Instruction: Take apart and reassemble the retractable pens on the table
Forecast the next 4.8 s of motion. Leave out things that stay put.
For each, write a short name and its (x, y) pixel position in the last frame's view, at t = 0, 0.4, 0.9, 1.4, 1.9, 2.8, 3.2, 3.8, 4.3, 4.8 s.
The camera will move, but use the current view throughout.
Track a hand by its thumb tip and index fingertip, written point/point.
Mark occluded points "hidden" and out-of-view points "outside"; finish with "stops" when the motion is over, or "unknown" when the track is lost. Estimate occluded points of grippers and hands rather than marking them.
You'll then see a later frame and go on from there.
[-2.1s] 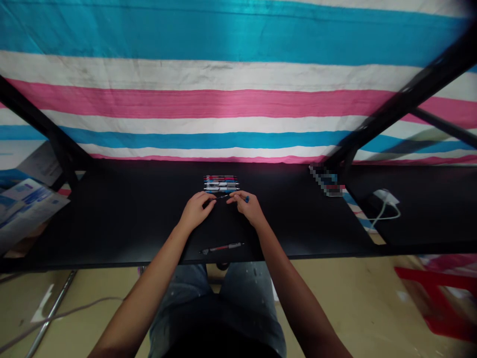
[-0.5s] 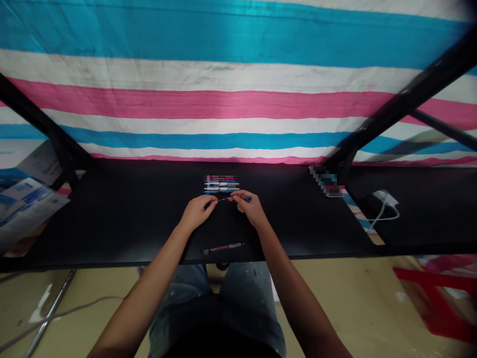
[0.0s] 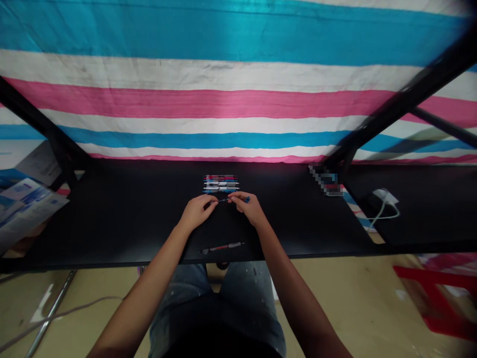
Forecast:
blue retractable pen: (219, 201) (218, 200) (216, 199) (217, 198) (217, 198) (221, 203) (222, 203) (222, 201) (217, 197) (212, 190)
blue pen grip section: (245, 199) (245, 199) (245, 195) (242, 197) (238, 194) (237, 199) (233, 203) (231, 200) (235, 194) (233, 194)
left hand: (217, 203)/(219, 203) (217, 202)/(218, 202) (214, 201)/(216, 201) (214, 200)/(215, 201) (214, 200)/(215, 201) (219, 204)/(219, 205) (219, 205)/(218, 207) (219, 204)/(219, 204) (214, 198)/(218, 199) (209, 195)/(215, 187)
right hand: (231, 198)/(228, 197) (229, 199)/(226, 199) (236, 195)/(232, 189) (243, 187)/(235, 195) (234, 193)/(230, 194) (234, 191)/(233, 201) (229, 197)/(224, 202) (227, 201)/(222, 200) (234, 193)/(233, 194) (233, 195)/(230, 192)

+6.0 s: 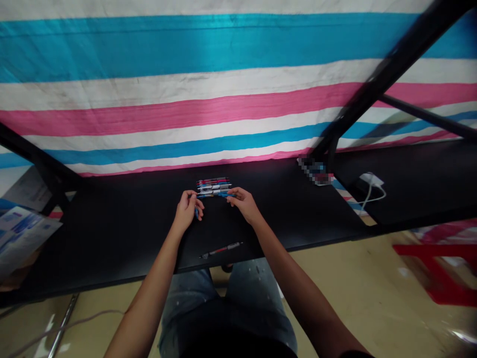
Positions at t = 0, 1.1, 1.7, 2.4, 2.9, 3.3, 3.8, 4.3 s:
blue retractable pen: (200, 196) (203, 197) (203, 197) (203, 197) (205, 197) (204, 197) (204, 200) (208, 204)
left hand: (197, 194)/(196, 195) (206, 199)/(203, 199) (206, 200)/(204, 199) (206, 200)/(206, 195) (208, 203)/(210, 197) (208, 201)/(207, 194) (208, 202)/(205, 200) (211, 207)/(212, 205)

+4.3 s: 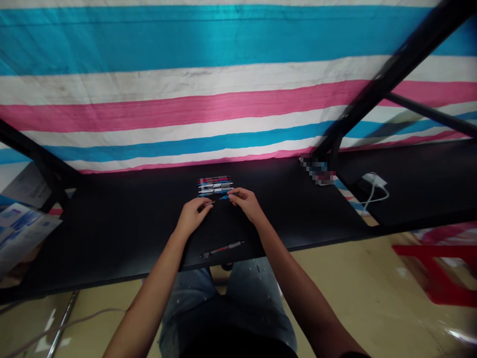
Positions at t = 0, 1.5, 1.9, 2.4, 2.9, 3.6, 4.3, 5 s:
blue retractable pen: (209, 203) (216, 205) (215, 205) (215, 206) (209, 202) (197, 199) stops
blue pen grip section: (225, 197) (221, 204) (220, 204) (219, 204) (219, 201) (208, 199) stops
left hand: (212, 205)/(213, 203) (215, 208)/(217, 206) (214, 208)/(216, 205) (215, 208)/(216, 206) (206, 197)/(201, 197) (172, 192)/(181, 201) (177, 193)/(181, 199) (177, 194)/(180, 198)
right hand: (228, 196)/(228, 195) (223, 201)/(227, 207) (223, 202)/(225, 207) (222, 205)/(223, 204) (222, 203)/(223, 205) (220, 204)/(219, 206) (224, 200)/(223, 206) (226, 199)/(225, 204)

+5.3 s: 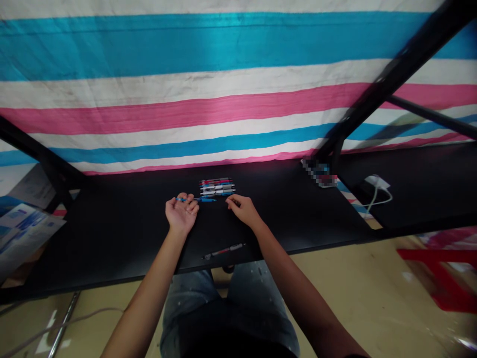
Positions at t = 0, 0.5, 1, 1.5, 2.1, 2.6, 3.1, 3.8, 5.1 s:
blue retractable pen: (198, 200) (200, 200) (199, 199) (198, 199) (198, 199) (200, 198) (198, 199) (201, 200) (216, 198)
blue pen grip section: (209, 200) (211, 201) (210, 199) (209, 199) (209, 200) (211, 197) (209, 199) (212, 200) (226, 197)
left hand: (177, 194)/(183, 200) (181, 194)/(184, 200) (178, 195)/(184, 200) (180, 196)/(182, 200) (182, 196)/(183, 200) (183, 195)/(183, 197) (183, 195)/(183, 199) (183, 194)/(185, 198) (205, 203)/(206, 201)

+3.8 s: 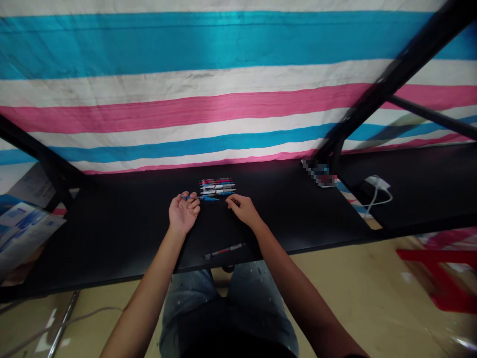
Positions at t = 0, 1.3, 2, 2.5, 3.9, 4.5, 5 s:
blue retractable pen: (201, 199) (217, 198) stops
blue pen grip section: (212, 199) (227, 197) stops
gray retractable pen with red refill: (224, 251) (224, 251) (224, 252) (219, 208) (218, 205) stops
left hand: (183, 193)/(185, 197) (206, 203)/(206, 200) (203, 199)/(203, 199) (214, 207)/(215, 205) (216, 207)/(217, 208) (215, 208)/(222, 201) (213, 207)/(220, 202)
right hand: (228, 200)/(227, 206) (229, 200)/(226, 196) (233, 252)/(228, 241) (228, 210)/(228, 215) (227, 204)/(228, 202) (230, 203)/(232, 200) (250, 190)/(251, 194)

